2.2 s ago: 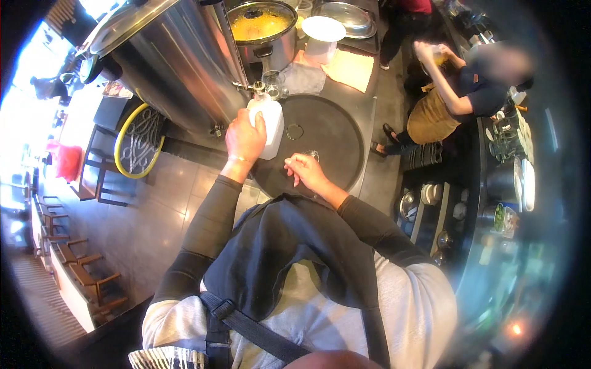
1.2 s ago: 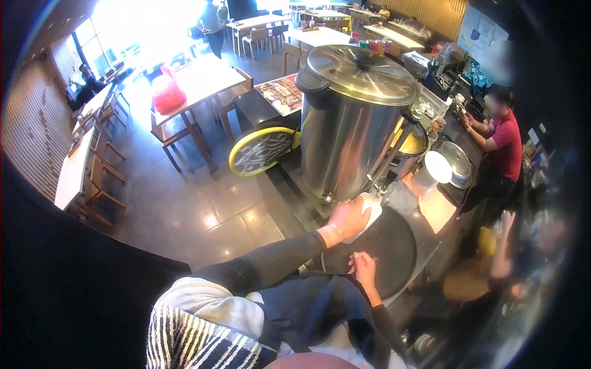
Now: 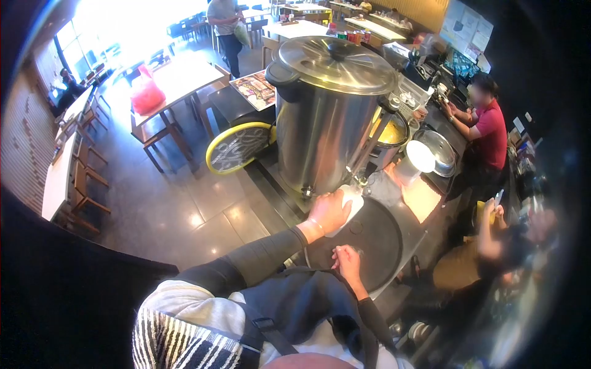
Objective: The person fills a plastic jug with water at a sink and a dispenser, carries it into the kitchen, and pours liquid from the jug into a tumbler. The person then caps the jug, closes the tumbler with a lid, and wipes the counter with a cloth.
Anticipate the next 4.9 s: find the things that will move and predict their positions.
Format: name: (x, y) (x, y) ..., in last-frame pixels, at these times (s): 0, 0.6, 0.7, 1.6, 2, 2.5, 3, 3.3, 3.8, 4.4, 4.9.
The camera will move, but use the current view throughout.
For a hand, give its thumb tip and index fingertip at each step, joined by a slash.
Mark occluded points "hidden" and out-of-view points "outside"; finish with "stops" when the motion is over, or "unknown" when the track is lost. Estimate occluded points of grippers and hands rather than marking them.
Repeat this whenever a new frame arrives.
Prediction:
white plastic jug: (349, 205) (349, 212) (349, 212) (349, 214) (348, 214) (348, 214) (348, 214) (345, 221) (340, 233) (356, 255) (327, 278)
red jug cap: hidden hidden hidden hidden hidden hidden hidden (408, 238) (393, 237) (375, 237) hidden
right hand: (338, 247)/(334, 252) (380, 175)/(385, 164) (374, 170)/(376, 162) (372, 167)/(375, 163) (373, 168)/(376, 164) (373, 169)/(375, 165) (382, 203)/(390, 193) (399, 228)/(403, 223) (388, 240)/(389, 238) (372, 246)/(370, 227) (342, 270)/(341, 257)

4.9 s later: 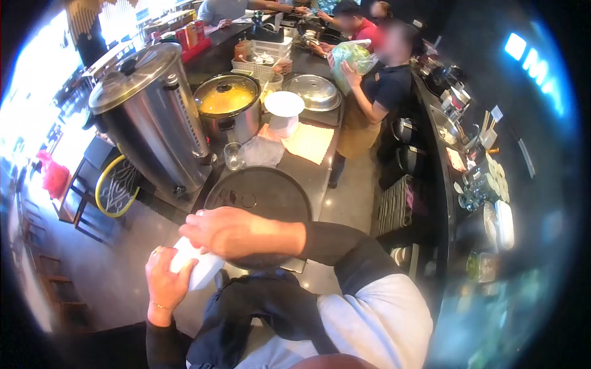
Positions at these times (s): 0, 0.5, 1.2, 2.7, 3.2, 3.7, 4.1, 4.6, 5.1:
white plastic jug: (199, 263) (134, 302) (79, 299) (67, 334) (92, 355) outside hidden hidden hidden
red jug cap: hidden hidden (70, 288) (67, 338) (95, 361) hidden hidden hidden hidden
left hand: (196, 264)/(179, 259) (130, 301)/(121, 301) (79, 300)/(76, 303) (67, 335)/(70, 339) (91, 355)/(95, 357) outside unknown
right hand: (202, 251)/(193, 239) (126, 292)/(121, 287) (76, 297)/(65, 283) (55, 260)/(57, 258) unknown

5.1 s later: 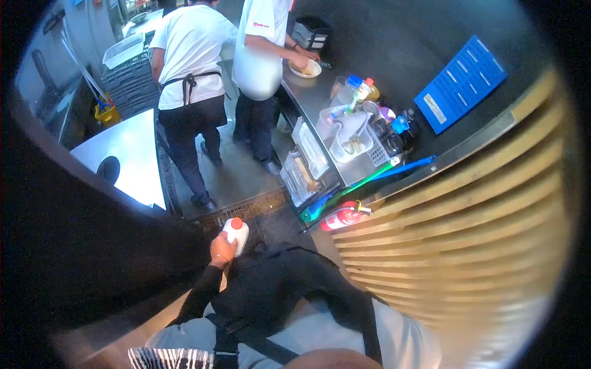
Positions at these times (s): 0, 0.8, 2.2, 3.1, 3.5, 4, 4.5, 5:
white plastic jug: (235, 236) (219, 243) (258, 285) (211, 211) (192, 172) (171, 87) (163, 63) (153, 53)
red jug cap: (236, 223) (211, 238) (252, 282) (204, 209) (184, 169) (159, 75) (162, 54) (153, 47)
left hand: (236, 239)/(228, 237) (221, 250)/(212, 252) (261, 283)/(253, 287) (225, 232)/(219, 236) (194, 177)/(188, 183) (163, 84)/(158, 88) (158, 60)/(154, 64) (150, 51)/(148, 54)
right hand: (341, 281)/(340, 282) (304, 187)/(299, 183) (323, 177)/(321, 177) (276, 154)/(275, 156) (259, 128)/(260, 130) (268, 127)/(271, 130) (248, 120)/(250, 125) (230, 93)/(231, 97)

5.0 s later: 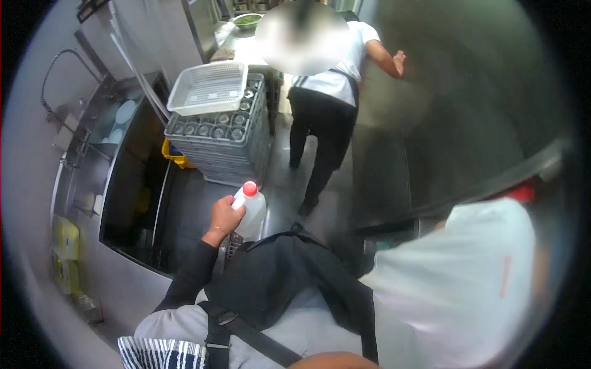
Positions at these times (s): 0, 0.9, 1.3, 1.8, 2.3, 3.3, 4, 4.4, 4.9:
white plastic jug: (248, 211) (228, 117) (221, 96) (201, 96) (196, 91) (249, 18) (283, 4) outside outside
red jug cap: (249, 189) (231, 102) (228, 86) (207, 86) (198, 83) (243, 15) (280, 2) outside outside
left hand: (242, 207)/(236, 206) (221, 114)/(214, 116) (215, 95)/(212, 97) (196, 97)/(193, 99) (190, 92)/(187, 95) (243, 18)/(240, 19) (280, 2)/(277, 4) outside outside
right hand: (348, 281)/(346, 285) (296, 139)/(293, 135) (281, 80)/(277, 73) (293, 82)/(293, 78) (282, 98)/(283, 97) (323, 71)/(323, 72) (336, 50)/(337, 51) (313, 6)/(311, 7) (337, 29)/(338, 32)

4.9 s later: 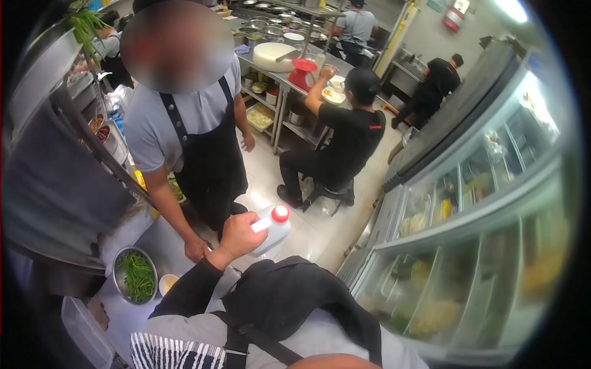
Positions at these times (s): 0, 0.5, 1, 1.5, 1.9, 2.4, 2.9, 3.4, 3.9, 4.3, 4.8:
white plastic jug: (270, 230) (294, 147) (275, 94) (237, 83) (215, 68) (200, 52) (174, 46) (164, 41) (151, 34) (143, 32) (138, 29)
red jug cap: (280, 214) (296, 134) (273, 82) (234, 73) (214, 57) (196, 46) (193, 41) (171, 34) (152, 29) (145, 30) (139, 27)
left hand: (265, 229)/(259, 225) (291, 146)/(282, 146) (276, 93)/(267, 97) (237, 82)/(233, 88) (216, 70)/(213, 73) (199, 52)/(196, 54) (174, 46)/(170, 48) (163, 41)/(159, 42) (150, 34)/(147, 35) (144, 32)/(142, 33) (138, 29)/(136, 29)
right hand: (345, 308)/(346, 307) (349, 225)/(349, 226) (283, 89)/(279, 82) (231, 76)/(227, 70) (216, 56)/(206, 53) (199, 46)/(194, 46) (191, 39)/(189, 43) (172, 35)/(170, 35) (153, 29)/(150, 28) (147, 29)/(145, 29) (140, 27)/(140, 26)

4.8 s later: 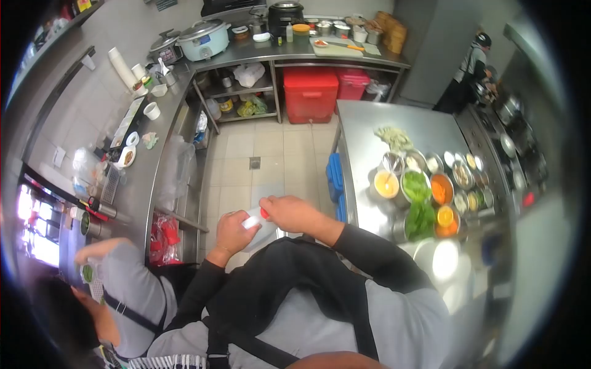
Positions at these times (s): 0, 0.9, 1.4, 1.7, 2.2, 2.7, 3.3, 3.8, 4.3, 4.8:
white plastic jug: (257, 228) (276, 77) (314, 49) (333, 41) (370, 43) (413, 67) (458, 87) (482, 104) (500, 136) (519, 173)
red jug cap: (265, 213) (283, 71) (322, 50) (339, 42) (375, 44) (417, 68) (463, 89) (483, 107) (502, 140) (523, 178)
left hand: (259, 226)/(248, 222) (276, 79)/(271, 78) (313, 51)/(310, 47) (332, 43)/(331, 40) (370, 44)/(370, 42) (410, 66)/(411, 65) (457, 87)/(459, 85) (481, 104)/(483, 104) (499, 136)/(501, 136) (520, 174)/(521, 174)
right hand: (270, 217)/(270, 209) (284, 73)/(282, 70) (321, 48)/(320, 46) (340, 44)/(342, 43) (373, 44)/(378, 44) (414, 66)/(420, 70) (459, 87)/(464, 91) (481, 105)/(484, 109) (500, 137)/(502, 142) (522, 175)/(523, 180)

